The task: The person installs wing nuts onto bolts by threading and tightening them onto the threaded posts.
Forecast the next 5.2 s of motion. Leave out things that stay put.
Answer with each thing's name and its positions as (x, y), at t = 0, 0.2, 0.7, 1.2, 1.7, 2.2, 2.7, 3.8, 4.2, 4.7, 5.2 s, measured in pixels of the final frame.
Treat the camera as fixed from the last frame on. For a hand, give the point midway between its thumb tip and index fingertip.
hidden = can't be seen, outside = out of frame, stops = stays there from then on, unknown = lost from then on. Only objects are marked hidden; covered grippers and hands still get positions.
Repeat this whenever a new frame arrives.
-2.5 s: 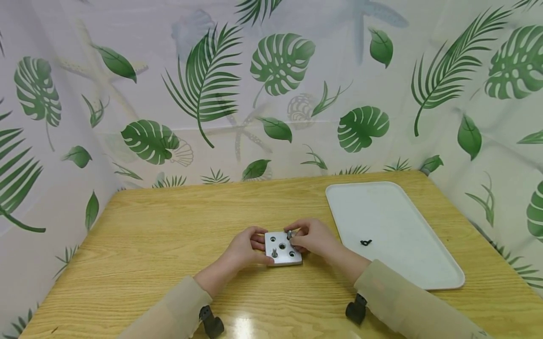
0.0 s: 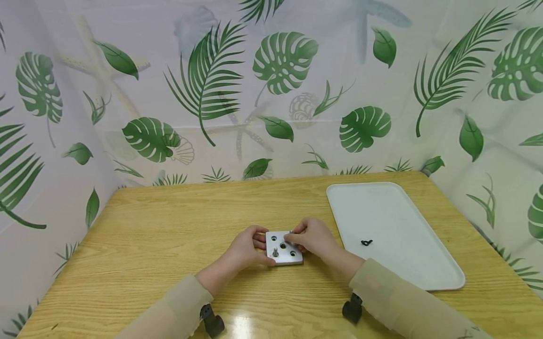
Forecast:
black wing nut: (367, 243) (367, 243) (367, 243) (367, 243) (367, 243) (367, 243) (367, 243) (366, 241) (367, 241) (364, 235) (357, 234)
right hand: (297, 231) (297, 231) (298, 232) (303, 231) (317, 228) (335, 221) (355, 221) (366, 233) (367, 234) (365, 230) (359, 229)

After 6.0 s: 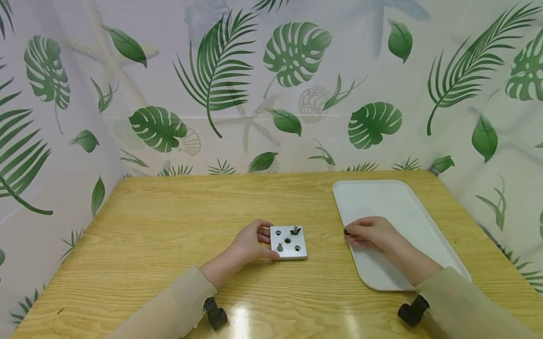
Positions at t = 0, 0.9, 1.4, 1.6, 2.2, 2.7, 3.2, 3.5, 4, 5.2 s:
black wing nut: (346, 232) (313, 227) (294, 231) (290, 234) (280, 241) stops
right hand: (346, 225) (317, 219) (302, 224) (296, 225) (288, 232) (286, 233) (286, 233) (286, 233) (287, 237) (287, 238)

